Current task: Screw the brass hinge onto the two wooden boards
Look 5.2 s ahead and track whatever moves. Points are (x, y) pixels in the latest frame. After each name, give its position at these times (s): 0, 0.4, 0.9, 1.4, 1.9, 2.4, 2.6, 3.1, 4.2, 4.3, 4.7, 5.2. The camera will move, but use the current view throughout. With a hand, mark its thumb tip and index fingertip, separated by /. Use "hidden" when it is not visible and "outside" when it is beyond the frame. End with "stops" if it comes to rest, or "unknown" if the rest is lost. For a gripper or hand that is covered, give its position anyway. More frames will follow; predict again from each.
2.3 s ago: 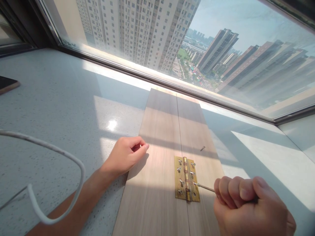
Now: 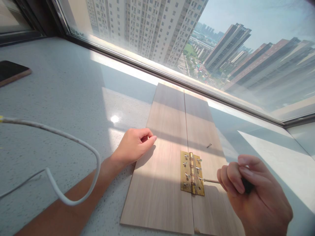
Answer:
black-handled screwdriver: (231, 184) (228, 182) (229, 185) (226, 184) (222, 182) (219, 180) (227, 185) (231, 189) (227, 184) (228, 184) (235, 190) (242, 197)
left hand: (153, 137)/(150, 146) (154, 138)/(150, 146) (154, 138)/(150, 146) (153, 138)/(149, 146) (153, 137)/(150, 146) (153, 138)/(150, 145) (153, 138)/(150, 146) (153, 136)/(150, 143) (153, 138)/(156, 127) (153, 138)/(157, 127) (158, 139)/(162, 129) (258, 211)/(244, 191)
right hand: (243, 167)/(240, 163) (243, 180)/(235, 187) (250, 172)/(252, 196) unknown

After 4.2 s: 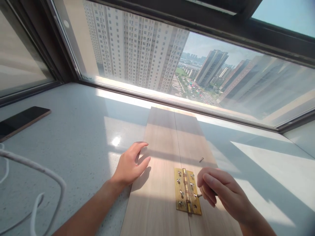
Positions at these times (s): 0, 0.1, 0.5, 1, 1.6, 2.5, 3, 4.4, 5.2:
black-handled screwdriver: (208, 192) (208, 192) (216, 198) (221, 204) (214, 209) (218, 205) (215, 195) (219, 196) (210, 189)
left hand: (147, 157)/(149, 146) (147, 157)/(149, 146) (150, 157)/(152, 148) (236, 216)/(220, 197) (221, 206)/(234, 212) (247, 206)/(221, 217) (242, 205)/(221, 213) (237, 198)/(220, 206) (224, 179)/(228, 189)
right hand: (203, 175)/(201, 190) (201, 175)/(194, 186) (204, 188)/(191, 173) (212, 186)/(198, 155) (227, 168)/(213, 147) (232, 172)/(216, 154) (234, 178)/(217, 156) (235, 185)/(221, 161) (241, 187)/(225, 161)

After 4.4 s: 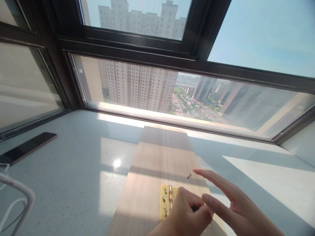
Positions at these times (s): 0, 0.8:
black-handled screwdriver: (191, 208) (185, 202)
left hand: (207, 209)/(191, 218) (195, 190)/(201, 201)

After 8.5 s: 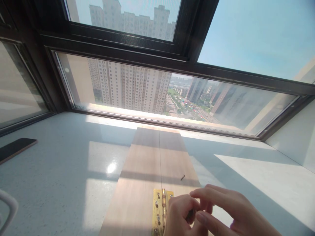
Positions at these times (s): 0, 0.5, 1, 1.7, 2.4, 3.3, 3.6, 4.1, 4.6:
black-handled screwdriver: (188, 216) (188, 222) (189, 222) (181, 205) (177, 211) (185, 217) (182, 219) (173, 209) (181, 218)
left hand: (207, 209)/(205, 218) (203, 214)/(192, 223) (209, 231)/(190, 232) (193, 197)/(196, 201) (197, 203)/(178, 220) (198, 211)/(181, 220) (196, 221)/(187, 231) (185, 189)/(181, 213) (199, 212)/(188, 224)

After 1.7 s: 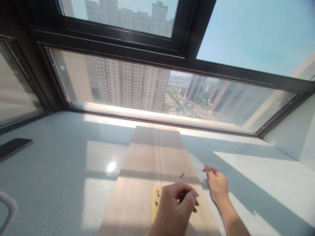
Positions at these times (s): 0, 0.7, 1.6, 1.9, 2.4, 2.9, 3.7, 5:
black-handled screwdriver: (180, 201) (176, 207) (184, 213) (182, 216) (172, 206) (181, 215) (181, 207) (181, 214)
left hand: (192, 193)/(195, 198) (196, 199)/(177, 217) (197, 207)/(180, 217) (196, 217)/(186, 227) (184, 186)/(180, 209) (198, 208)/(188, 220) (191, 208)/(178, 216) (193, 209)/(178, 220)

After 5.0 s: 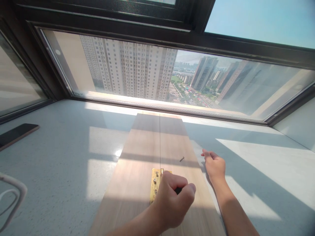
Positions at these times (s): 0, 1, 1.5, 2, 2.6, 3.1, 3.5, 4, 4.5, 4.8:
black-handled screwdriver: (177, 191) (172, 191) (172, 185) (173, 186) (179, 196) (176, 190) (175, 187) (172, 193) (145, 176) (134, 175)
small metal screw: (182, 159) (182, 159) (182, 159) (182, 159) (182, 159) (182, 159) (182, 159) (182, 159) (182, 161) (187, 169)
left hand: (190, 188)/(174, 196) (181, 182)/(180, 199) (190, 186)/(172, 196) (184, 183)/(184, 191) (192, 184)/(175, 202) (195, 188)/(174, 198) (192, 177)/(184, 198) (187, 187)/(168, 202) (151, 155)/(143, 175) (137, 154)/(131, 175)
right hand: (204, 150)/(202, 157) (203, 149)/(202, 156) (204, 150)/(203, 156) (203, 149)/(202, 155) (204, 149)/(202, 156) (204, 150)/(202, 156) (203, 149)/(202, 156) (203, 150)/(201, 156) (186, 161)/(183, 160) (189, 168)/(189, 172)

